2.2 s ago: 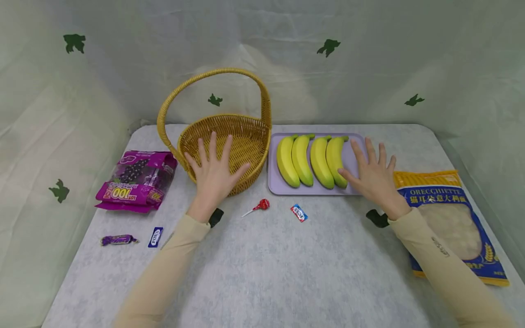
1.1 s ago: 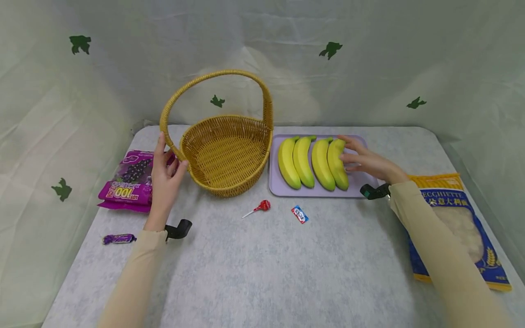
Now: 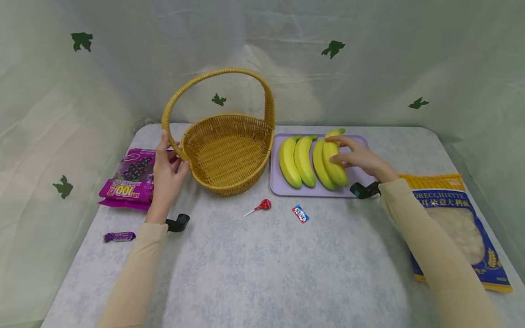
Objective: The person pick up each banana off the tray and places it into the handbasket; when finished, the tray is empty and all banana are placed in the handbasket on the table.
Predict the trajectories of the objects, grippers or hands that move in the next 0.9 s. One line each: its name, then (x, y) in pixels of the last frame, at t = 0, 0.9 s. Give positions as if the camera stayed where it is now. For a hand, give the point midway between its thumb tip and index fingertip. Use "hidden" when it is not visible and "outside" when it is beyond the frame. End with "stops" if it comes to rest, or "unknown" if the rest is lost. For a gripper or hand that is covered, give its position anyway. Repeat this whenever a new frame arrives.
yellow banana: (332, 159) (236, 155)
right hand: (320, 150) (221, 150)

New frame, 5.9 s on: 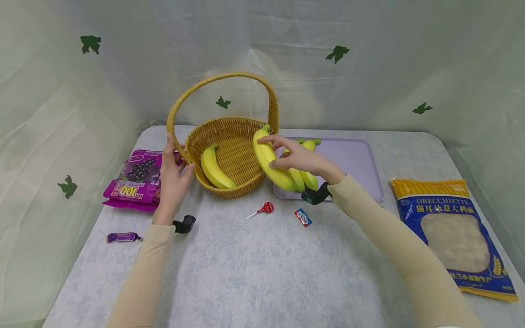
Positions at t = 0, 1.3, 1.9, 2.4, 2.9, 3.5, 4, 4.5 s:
yellow banana: (268, 160) (226, 161) stops
right hand: (257, 153) (215, 158) (216, 161) (239, 141) (290, 140) (306, 152) (296, 153) (298, 153)

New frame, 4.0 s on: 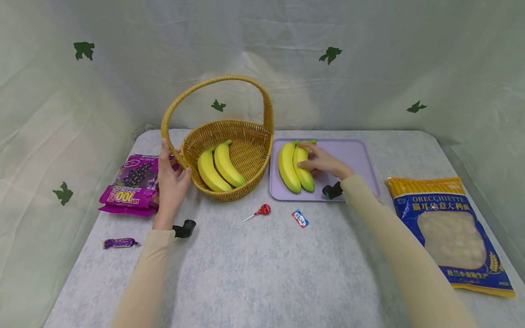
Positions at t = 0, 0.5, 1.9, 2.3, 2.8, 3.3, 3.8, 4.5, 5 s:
yellow banana: (302, 167) (304, 166) (240, 156) (236, 154) (236, 158) stops
right hand: (292, 154) (294, 154) (228, 145) (222, 144) (225, 155) (225, 151) (251, 144) (287, 159) (279, 163)

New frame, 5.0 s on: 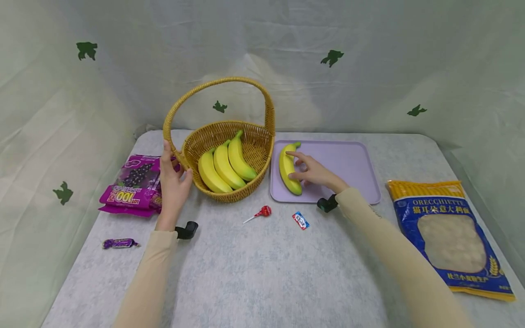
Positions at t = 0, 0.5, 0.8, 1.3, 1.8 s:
yellow banana: (287, 169) (287, 169) (289, 170) (286, 166) (260, 162)
right hand: (280, 164) (275, 161) (279, 160) (276, 155) (246, 156)

